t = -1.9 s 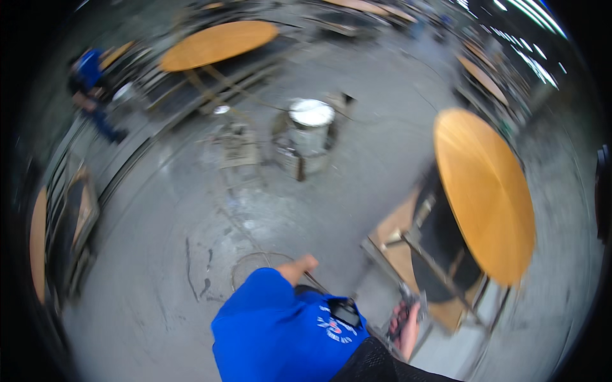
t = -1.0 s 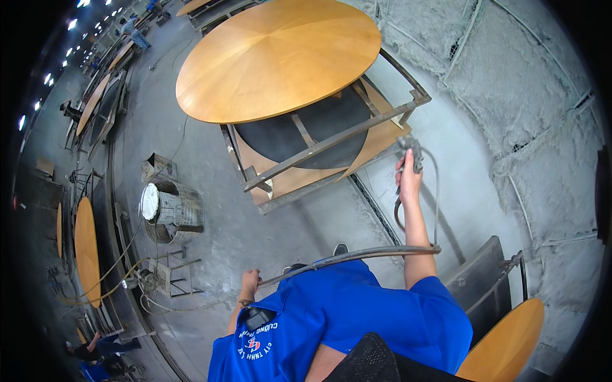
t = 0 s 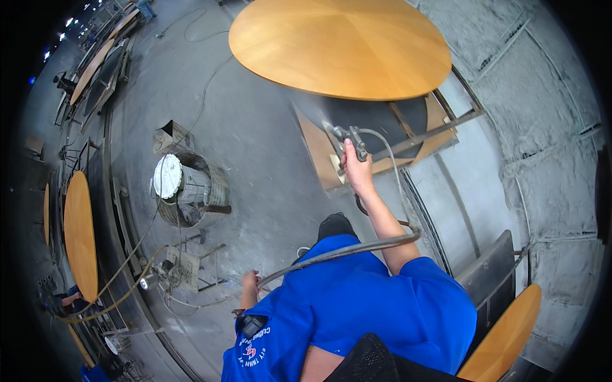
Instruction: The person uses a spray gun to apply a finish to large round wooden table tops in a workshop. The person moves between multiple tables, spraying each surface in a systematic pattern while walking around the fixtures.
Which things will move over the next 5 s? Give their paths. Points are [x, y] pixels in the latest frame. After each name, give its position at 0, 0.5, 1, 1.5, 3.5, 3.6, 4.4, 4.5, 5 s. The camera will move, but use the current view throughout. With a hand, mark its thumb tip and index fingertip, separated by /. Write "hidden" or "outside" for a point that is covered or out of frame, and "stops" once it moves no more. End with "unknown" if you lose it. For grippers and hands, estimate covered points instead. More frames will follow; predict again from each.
metal spray gun: [351, 140] [251, 76] [216, 39] [219, 16] outside outside [190, 44] [189, 44] [188, 69]
grey spray gun hose: [352, 249] [320, 179] [293, 130] [258, 102] [221, 37] [218, 39] [188, 74] [187, 78] [187, 103]
left hand: [255, 270]/[258, 271] [239, 224]/[241, 226] [208, 159]/[213, 161] [192, 119]/[196, 122] [203, 25]/[203, 29] [202, 26]/[202, 30] [206, 38]/[206, 41] [207, 41]/[208, 44] [211, 56]/[212, 58]
right hand: [347, 143]/[345, 157] [245, 80]/[256, 92] [211, 43]/[218, 49] [214, 17]/[217, 25] outside outside [190, 39]/[193, 45] [188, 39]/[191, 46] [187, 63]/[191, 69]

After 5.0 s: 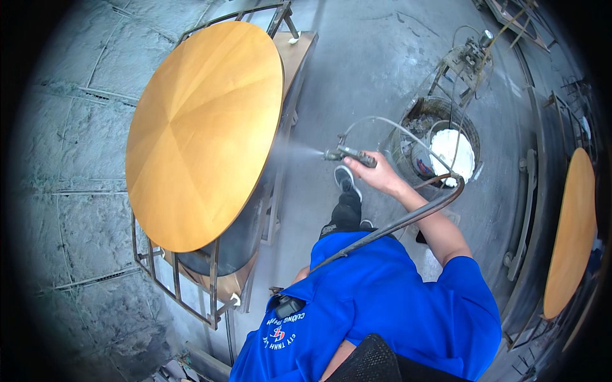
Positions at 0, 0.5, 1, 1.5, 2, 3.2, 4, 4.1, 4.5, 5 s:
metal spray gun: [351, 155] [350, 42] [330, 20] outside outside outside [310, 6] [307, 7] [298, 8] [313, 3]
grey spray gun hose: [392, 227] [414, 164] [394, 92] [374, 51] [370, 27] outside [336, 15] [334, 17] [325, 17] [369, 39]
left hand: [315, 266]/[317, 267] [326, 209]/[327, 212] [341, 149]/[342, 154] [343, 110]/[344, 116] [339, 89]/[344, 93] [384, 68]/[382, 69] [358, 77]/[356, 80] [357, 79]/[355, 82] [360, 89]/[361, 89] [378, 85]/[380, 86]
right hand: [345, 162]/[349, 166] [347, 47]/[355, 59] [329, 21]/[340, 29] outside outside outside [314, 3]/[319, 3] [312, 5]/[317, 5] [301, 7]/[308, 6] [313, 0]/[322, 1]

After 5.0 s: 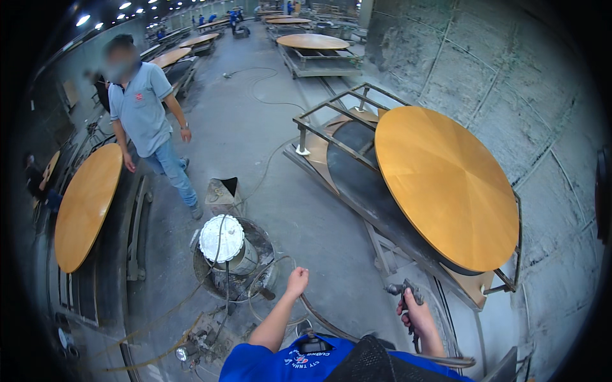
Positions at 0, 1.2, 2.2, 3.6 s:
metal spray gun: [407, 290] [381, 212] [365, 175] [357, 172]
grey spray gun hose: [337, 330] [336, 236] [353, 229] [362, 242]
left hand: [308, 271]/[307, 276] [252, 125]/[252, 107] [280, 218]/[276, 222] [282, 214]/[278, 218]
right hand: [409, 290]/[401, 305] [384, 210]/[377, 225] [365, 172]/[362, 188] [356, 171]/[354, 187]

